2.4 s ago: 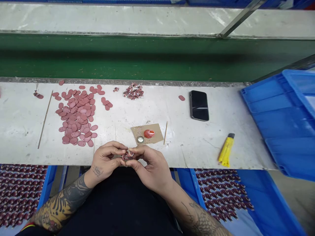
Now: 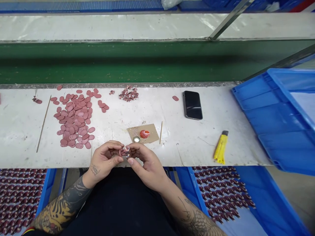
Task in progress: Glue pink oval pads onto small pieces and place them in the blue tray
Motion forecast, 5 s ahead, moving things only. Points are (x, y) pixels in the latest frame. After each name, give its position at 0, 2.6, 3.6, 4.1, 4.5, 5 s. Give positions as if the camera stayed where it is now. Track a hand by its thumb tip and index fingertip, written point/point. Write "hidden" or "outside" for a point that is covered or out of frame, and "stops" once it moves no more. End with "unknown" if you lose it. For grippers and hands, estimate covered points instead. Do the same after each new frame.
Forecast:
short wooden glue stick: (161, 132) (161, 132) (161, 132) (168, 143) (197, 144) (197, 144)
left hand: (124, 159)/(121, 148) (118, 148)/(118, 146) (116, 150)/(117, 148) (115, 151)/(118, 150) (107, 135)/(110, 135) (95, 105)/(101, 102)

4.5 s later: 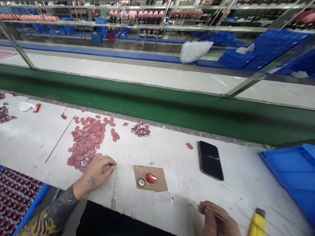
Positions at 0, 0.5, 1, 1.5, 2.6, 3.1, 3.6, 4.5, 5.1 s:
short wooden glue stick: (216, 215) (216, 214) (216, 213) (162, 196) (161, 196) (150, 201) (148, 198) (161, 194) (162, 194)
pink oval pad: hidden hidden (114, 129) (126, 180) (132, 190) stops
left hand: (114, 165)/(116, 166) (110, 131)/(115, 129) (112, 129)/(115, 130) (126, 180)/(127, 180) (132, 189)/(134, 192) (131, 190)/(131, 188) (130, 190)/(131, 187) (132, 189)/(131, 188) (132, 191)/(134, 191)

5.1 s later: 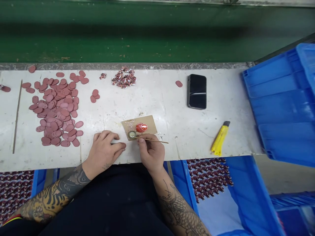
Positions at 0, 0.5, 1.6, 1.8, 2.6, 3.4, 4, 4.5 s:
short wooden glue stick: (152, 140) (150, 139) (141, 150) (140, 150) (154, 142) (148, 140) (141, 149) (137, 149)
right hand: (140, 139)/(139, 138) (140, 138)/(138, 138) (132, 149)/(130, 149) (131, 149)/(129, 149) (142, 141)/(140, 139) (138, 138)/(137, 137) (131, 148)/(129, 149) (129, 148)/(127, 148)

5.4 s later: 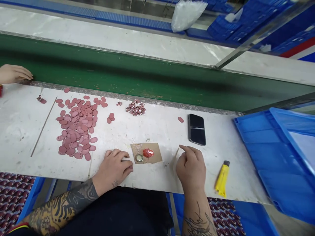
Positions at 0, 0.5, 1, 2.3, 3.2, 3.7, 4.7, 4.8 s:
pink oval pad: (130, 169) (127, 169) (112, 161) (129, 172) (131, 175) (132, 176) (134, 178) (134, 179)
small red metallic ornament: (119, 104) (119, 104) (119, 106) (136, 174) (136, 177) stops
left hand: (132, 168)/(131, 167) (128, 168)/(129, 170) (110, 155)/(115, 151) (128, 175)/(129, 165) (130, 179)/(132, 169) (131, 180)/(132, 170) (133, 184)/(133, 173) (133, 184)/(133, 174)
right hand: (185, 155)/(178, 146) (139, 120)/(134, 117) (121, 105)/(118, 108) (134, 179)/(137, 169) (132, 183)/(137, 172) (133, 184)/(136, 173) (133, 186)/(138, 177) (133, 186)/(138, 177)

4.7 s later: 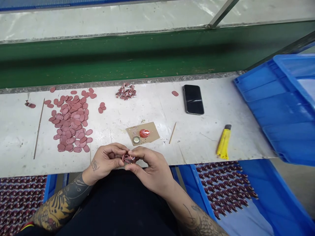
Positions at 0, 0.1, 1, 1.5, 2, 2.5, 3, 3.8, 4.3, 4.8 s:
pink oval pad: (126, 159) (126, 159) (128, 160) (129, 160) (129, 161) (130, 162) (131, 162) (132, 161) stops
small red metallic ornament: (130, 159) (130, 159) (132, 160) (132, 161) (133, 161) (133, 162) (135, 162) (136, 161) stops
left hand: (126, 164)/(125, 154) (126, 164)/(125, 155) (129, 166)/(127, 156) (129, 166)/(127, 157) (130, 166)/(129, 157) (130, 168)/(129, 158) (131, 168)/(130, 158) stops
right hand: (125, 166)/(128, 156) (125, 166)/(128, 156) (127, 165)/(129, 158) (127, 167)/(130, 159) (128, 167)/(131, 160) (128, 170)/(132, 161) (129, 170)/(133, 160) (131, 169)/(134, 159) (131, 168)/(134, 158) (131, 167)/(134, 157)

